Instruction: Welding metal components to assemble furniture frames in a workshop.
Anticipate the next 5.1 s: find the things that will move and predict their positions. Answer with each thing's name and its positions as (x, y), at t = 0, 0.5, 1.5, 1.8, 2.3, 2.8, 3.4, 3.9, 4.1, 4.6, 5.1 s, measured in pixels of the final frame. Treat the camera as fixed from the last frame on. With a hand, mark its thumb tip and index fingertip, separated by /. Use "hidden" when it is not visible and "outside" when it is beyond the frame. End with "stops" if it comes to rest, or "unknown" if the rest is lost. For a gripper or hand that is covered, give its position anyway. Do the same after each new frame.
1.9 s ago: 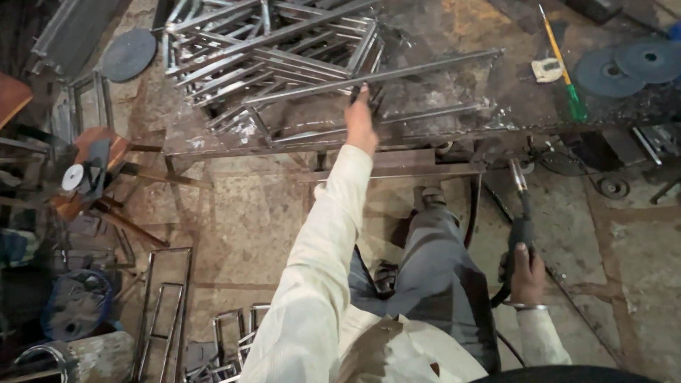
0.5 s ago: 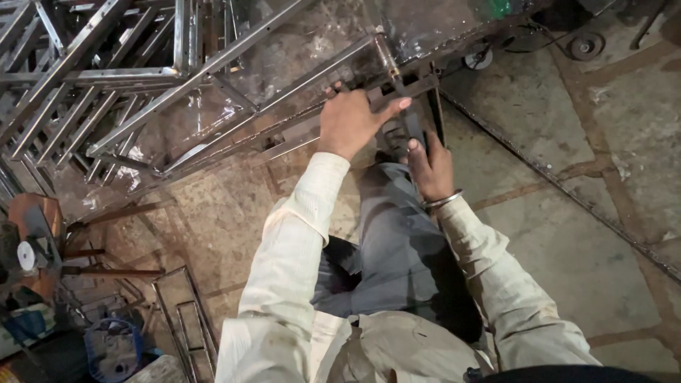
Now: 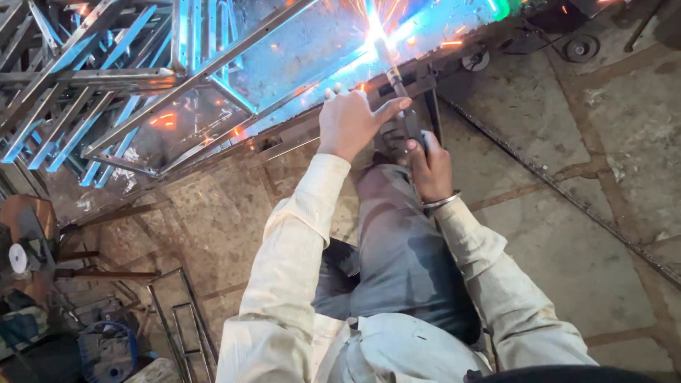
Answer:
MIG welding torch: (409, 115) (407, 113) (407, 111) (408, 110) (414, 93) (405, 93) (404, 92) (402, 89) stops
left hand: (408, 107)/(359, 116) (407, 103)/(353, 117) (406, 100)/(350, 108) (407, 100)/(352, 109) (405, 119)/(375, 121) (397, 121)/(360, 119) (396, 118)/(358, 135) (395, 117)/(357, 129) (396, 117)/(359, 128) (395, 115)/(353, 130) (394, 114)/(363, 127)
right hand: (411, 140)/(412, 137) (409, 138)/(410, 141) (409, 136)/(411, 135) (410, 135)/(411, 139) (415, 126)/(411, 119) (406, 121)/(409, 117) (405, 120)/(405, 113) stops

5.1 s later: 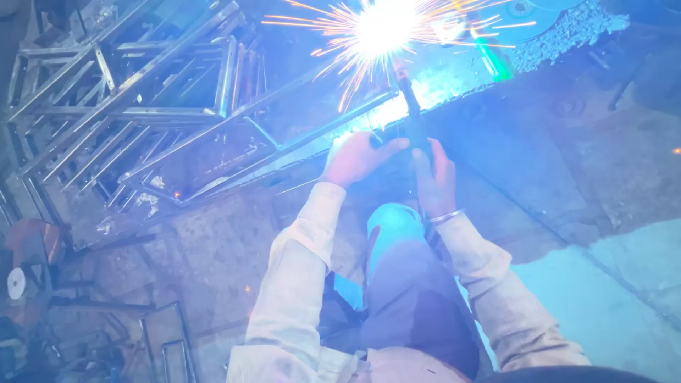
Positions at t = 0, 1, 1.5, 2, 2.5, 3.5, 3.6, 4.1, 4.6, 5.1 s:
MIG welding torch: (415, 121) (417, 120) (415, 120) (418, 118) (416, 118) (425, 118) (427, 118) (459, 117) (507, 121) (323, 132)
small dark welding glass: (376, 139) (377, 138) (376, 137) (378, 136) (377, 135) (386, 136) (388, 136) (394, 134) (394, 137) (308, 154)
left hand: (408, 145)/(376, 155) (409, 145)/(370, 155) (408, 144)/(373, 154) (410, 145)/(373, 154) (409, 143)/(370, 154) (419, 143)/(380, 151) (420, 144)/(378, 154) (424, 142)/(387, 151) (407, 145)/(397, 128) (303, 154)/(317, 150)
right hand: (415, 150)/(415, 142) (417, 149)/(417, 144) (417, 148)/(417, 143) (419, 149)/(421, 141) (419, 146)/(419, 139) (428, 148)/(428, 141) (429, 147)/(428, 142) (458, 149)/(453, 142) (532, 127)/(512, 148) (342, 155)/(358, 154)

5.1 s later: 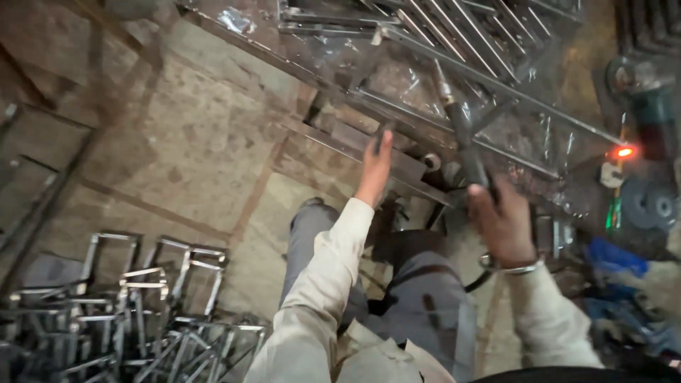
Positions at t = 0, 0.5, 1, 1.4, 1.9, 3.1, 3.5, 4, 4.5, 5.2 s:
MIG welding torch: (468, 154) (424, 120) (423, 120) (427, 125) (431, 124) (436, 124) (438, 125) (437, 125) (437, 125) (431, 140)
small dark welding glass: (380, 137) (409, 141) (411, 142) (411, 144) (419, 144) (424, 139) (420, 135) (420, 135) (419, 134) hidden
left hand: (389, 138)/(379, 137) (424, 142)/(417, 123) (421, 141)/(418, 122) (421, 141)/(425, 120) (431, 143)/(425, 124) (437, 144)/(432, 123) (433, 139)/(434, 118) (430, 141)/(434, 117) (428, 138)/(434, 116) (434, 158)/(435, 129)
right hand: (476, 187)/(477, 192) (428, 155)/(446, 135) (427, 155)/(445, 138) (429, 156)/(444, 140) (435, 159)/(452, 138) (438, 159)/(455, 142) (438, 158)/(455, 143) (437, 158)/(454, 145) (437, 157)/(453, 144) (437, 173)/(450, 156)

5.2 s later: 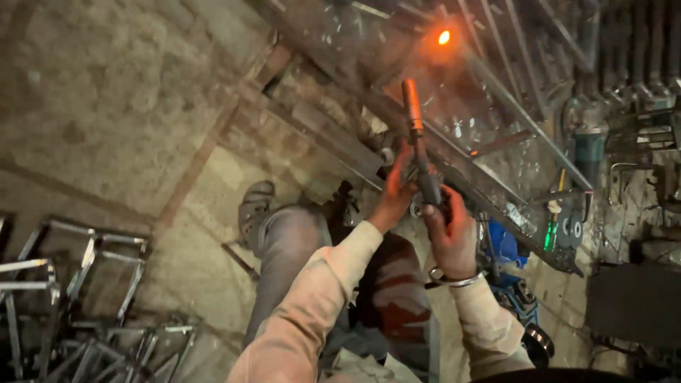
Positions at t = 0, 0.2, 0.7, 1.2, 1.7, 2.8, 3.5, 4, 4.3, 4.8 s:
MIG welding torch: (425, 169) (413, 177) (406, 176) (406, 177) (404, 178) (401, 178) (465, 232) (435, 215) (430, 225) (423, 244)
rectangular steel tube frame with crossbar: (500, 144) (500, 144) (500, 144) (500, 144) (500, 144) (500, 144) (500, 144) (500, 144) (500, 144) (441, 96)
small dark welding glass: hidden hidden hidden hidden hidden hidden (390, 174) (407, 180) (400, 134) (350, 42)
left hand: (416, 183)/(415, 148) (408, 182)/(412, 153) (405, 173)/(418, 167) (396, 179)/(432, 156) (396, 177)/(435, 159) (387, 180)/(422, 158) (412, 187)/(403, 157) (428, 195)/(404, 173) (424, 143)/(393, 122) outside/(361, 2)
right hand: (427, 206)/(437, 187) (421, 210)/(428, 193) (409, 209)/(420, 193) (409, 210)/(421, 194) (408, 210)/(419, 195) (404, 211)/(414, 195) (467, 256)/(457, 258) (434, 241)/(424, 236) (429, 248)/(416, 244) (419, 260)/(404, 258)

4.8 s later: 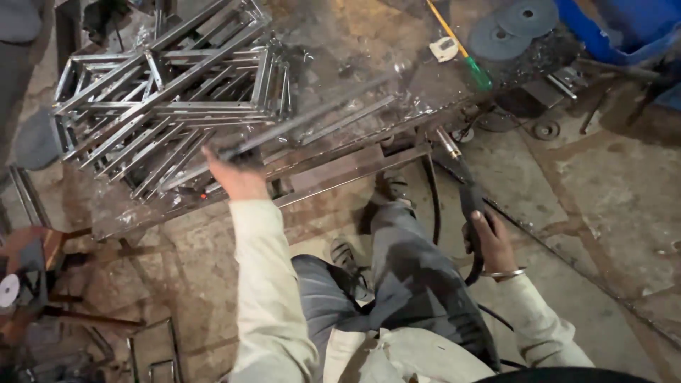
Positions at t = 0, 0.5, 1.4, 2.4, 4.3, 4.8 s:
MIG welding torch: (469, 191) (430, 202) (414, 177) (414, 175) (422, 206) (395, 198)
rectangular steel tube frame with crossbar: (279, 144) (307, 154) (345, 180) (350, 183) hidden (260, 132)
small dark welding glass: (243, 159) (286, 187) hidden hidden hidden hidden
left hand: (199, 148)/(221, 141) (207, 178)/(248, 186) (273, 261)/(303, 277) (268, 267)/(299, 283) unknown
right hand: (474, 211)/(467, 217) (442, 214)/(434, 218) (417, 198)/(427, 191) (416, 193)/(422, 187) (428, 221)/(425, 223) (404, 214)/(406, 210)

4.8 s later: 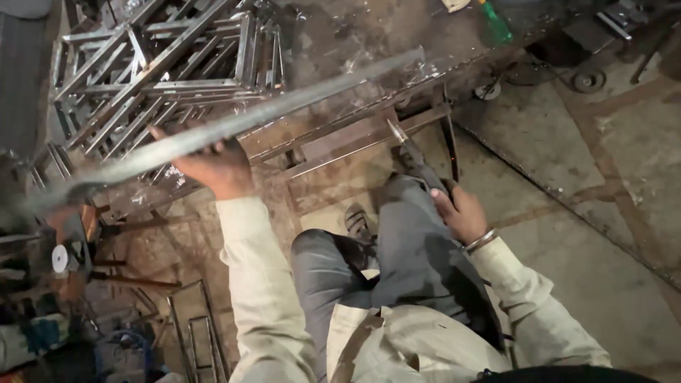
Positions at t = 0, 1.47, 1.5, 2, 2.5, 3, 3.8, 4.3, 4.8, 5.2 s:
MIG welding torch: (426, 173) (406, 142) (406, 142) (410, 142) (410, 142) (410, 145) (449, 161) (452, 167) (456, 180) (464, 178)
rectangular steel tube frame with crossbar: (271, 110) (315, 167) (316, 167) (318, 166) (316, 165) (316, 165) (301, 129) (320, 87) (311, 108) (309, 74)
small dark welding glass: hidden hidden hidden hidden hidden hidden (294, 179) (336, 144) hidden hidden
left hand: (151, 136)/(191, 152) (192, 191)/(230, 207) (193, 190)/(231, 207) (194, 191)/(231, 206) (193, 189)/(230, 204) (193, 189)/(230, 204) (264, 177)/(278, 179) (322, 123)/(329, 129) (366, 89)/(357, 83) (336, 18)/(310, 30)
right hand: (434, 191)/(438, 186) (411, 167)/(423, 159) (412, 166)/(423, 159) (413, 166)/(425, 161) (414, 167)/(429, 160) (413, 168)/(427, 162) (456, 188)/(457, 185) (457, 190)/(457, 185) (458, 196)/(459, 205) (466, 190)/(463, 198)

